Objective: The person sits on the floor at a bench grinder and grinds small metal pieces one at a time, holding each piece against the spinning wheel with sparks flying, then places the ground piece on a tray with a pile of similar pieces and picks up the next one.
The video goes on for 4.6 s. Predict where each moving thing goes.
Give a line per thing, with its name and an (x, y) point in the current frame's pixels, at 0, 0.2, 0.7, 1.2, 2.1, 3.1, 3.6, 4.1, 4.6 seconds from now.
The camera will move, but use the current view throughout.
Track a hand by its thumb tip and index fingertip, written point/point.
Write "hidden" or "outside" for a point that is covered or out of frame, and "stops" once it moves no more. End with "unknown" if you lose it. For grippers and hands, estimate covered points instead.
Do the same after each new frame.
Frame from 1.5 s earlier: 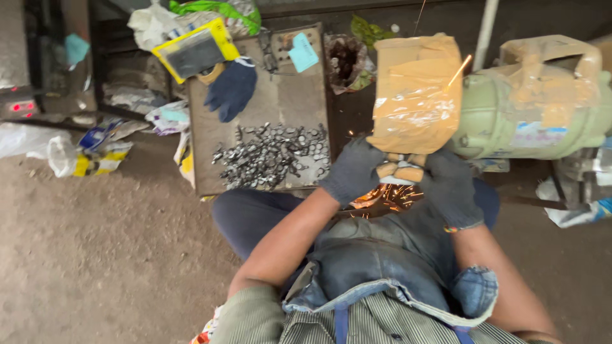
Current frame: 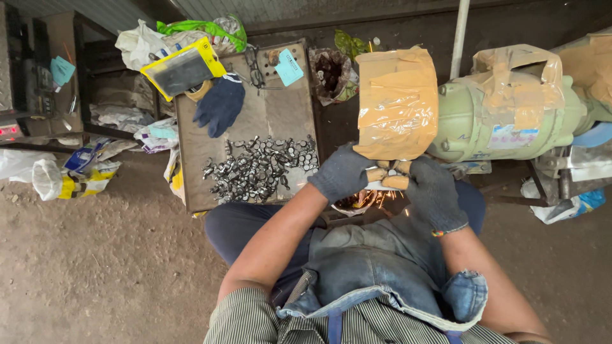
small metal piece: hidden hidden hidden (377, 210) (388, 168) hidden hidden hidden hidden
small metal piece: hidden hidden hidden hidden hidden (365, 192) (389, 180) (391, 172) (382, 211)
left hand: (380, 174)/(377, 166) (379, 175)/(379, 165) (303, 190)/(294, 172) (372, 226)/(373, 207) (379, 175)/(378, 166) (359, 195)/(357, 179) (380, 181)/(371, 163) (381, 178)/(380, 167) (369, 217)/(370, 206)
right hand: (390, 183)/(395, 165) (386, 178)/(393, 161) (376, 220)/(383, 209) (383, 207)/(377, 197) (387, 178)/(397, 164) (367, 218)/(372, 193) (390, 190)/(403, 174) (392, 183)/(390, 165) (381, 220)/(389, 204)

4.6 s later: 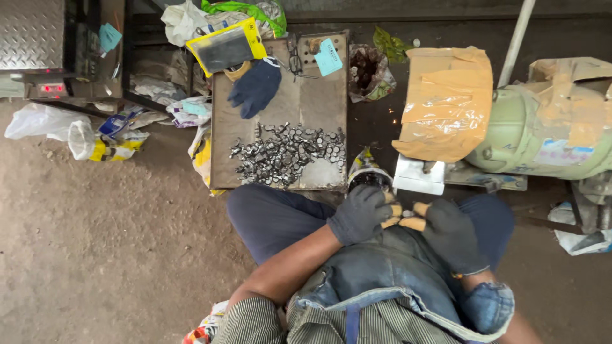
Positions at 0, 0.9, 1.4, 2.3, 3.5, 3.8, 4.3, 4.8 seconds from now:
small metal piece: hidden (371, 200) (427, 171) hidden hidden hidden hidden hidden
left hand: (393, 218)/(396, 206) (364, 199)/(370, 185) (420, 172)/(418, 159) (344, 180)/(352, 161) (412, 175)/(412, 166) (410, 183)/(411, 173) (357, 169)/(350, 152) (401, 214)/(411, 188)
right hand: (406, 222)/(415, 207) (388, 228)/(397, 200) (424, 183)/(434, 173) (399, 222)/(405, 212) (420, 183)/(429, 167) (417, 189)/(431, 176) (395, 223)/(402, 213) (405, 223)/(402, 196)

